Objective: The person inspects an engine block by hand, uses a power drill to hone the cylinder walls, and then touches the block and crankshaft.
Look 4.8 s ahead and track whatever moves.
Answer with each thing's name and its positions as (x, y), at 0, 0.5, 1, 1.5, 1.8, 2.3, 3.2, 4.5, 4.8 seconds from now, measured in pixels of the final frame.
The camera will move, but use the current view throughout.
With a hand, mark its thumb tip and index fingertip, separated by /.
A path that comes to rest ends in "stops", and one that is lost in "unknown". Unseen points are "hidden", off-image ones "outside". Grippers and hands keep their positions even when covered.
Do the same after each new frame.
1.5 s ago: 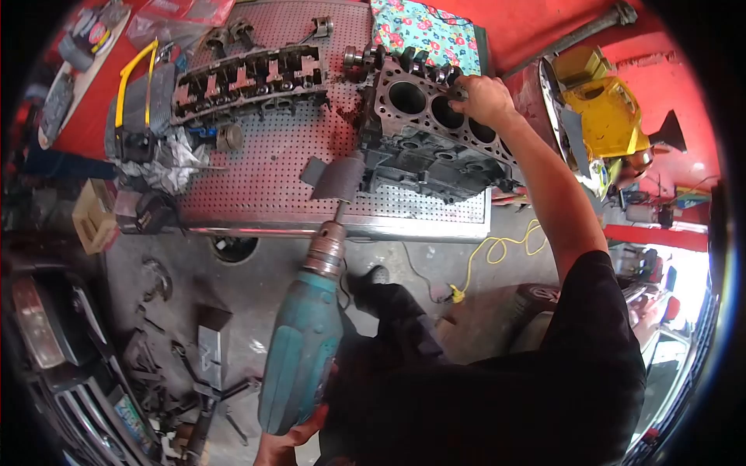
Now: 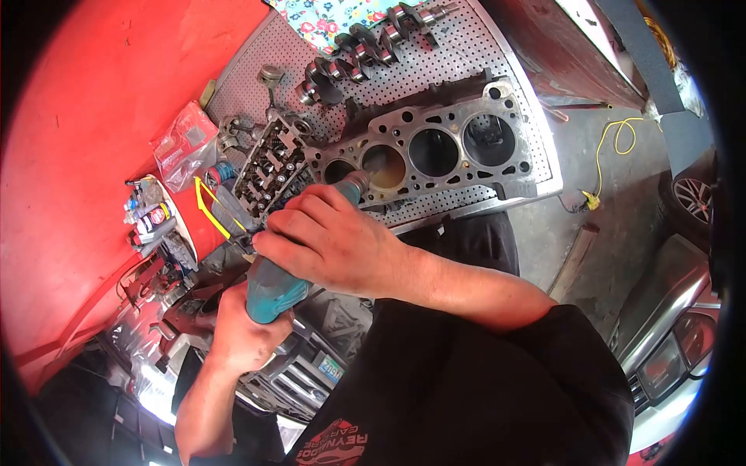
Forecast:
teal power drill with honing attachment: (305, 247) (318, 227) (319, 230) (321, 228) (321, 229) (329, 221) (325, 232) (327, 239) (324, 239)
left hand: (287, 314)/(288, 299) (294, 298)/(293, 277) (292, 302)/(294, 281) (294, 300)/(293, 282) (293, 306)/(293, 285) (303, 289)/(301, 269) (300, 308)/(298, 292) (306, 315)/(299, 294) (304, 315)/(298, 294)
right hand: (294, 260)/(264, 242) (307, 238)/(280, 212) (308, 240)/(283, 216) (308, 238)/(288, 214) (307, 241)/(286, 213) (320, 228)/(301, 200) (314, 246)/(293, 218) (312, 254)/(294, 228) (311, 251)/(293, 228)

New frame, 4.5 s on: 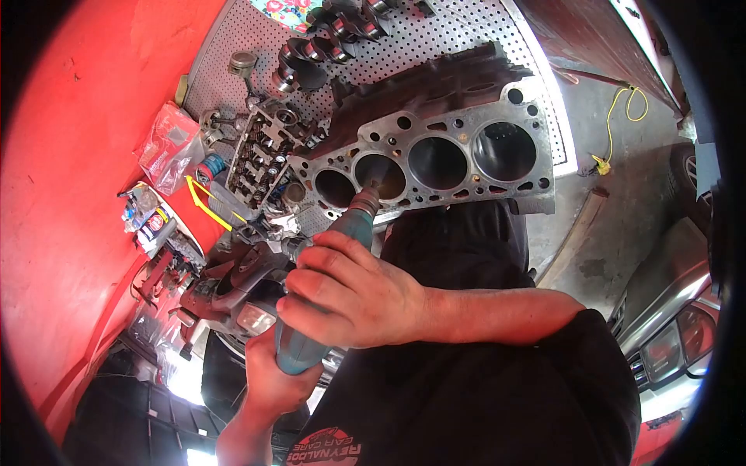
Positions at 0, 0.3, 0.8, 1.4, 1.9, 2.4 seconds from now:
teal power drill with honing attachment: (325, 285) (322, 286) (330, 274) (321, 292) (335, 263) (346, 242)
left hand: (316, 355)/(306, 336) (313, 356)/(305, 336) (321, 335)/(317, 316) (315, 360)/(306, 338) (325, 323)/(321, 301) (341, 297)/(334, 277)
right hand: (312, 314)/(288, 305) (310, 311)/(287, 305) (324, 286)/(301, 277) (311, 316)/(283, 313) (330, 280)/(303, 261) (347, 255)/(323, 229)

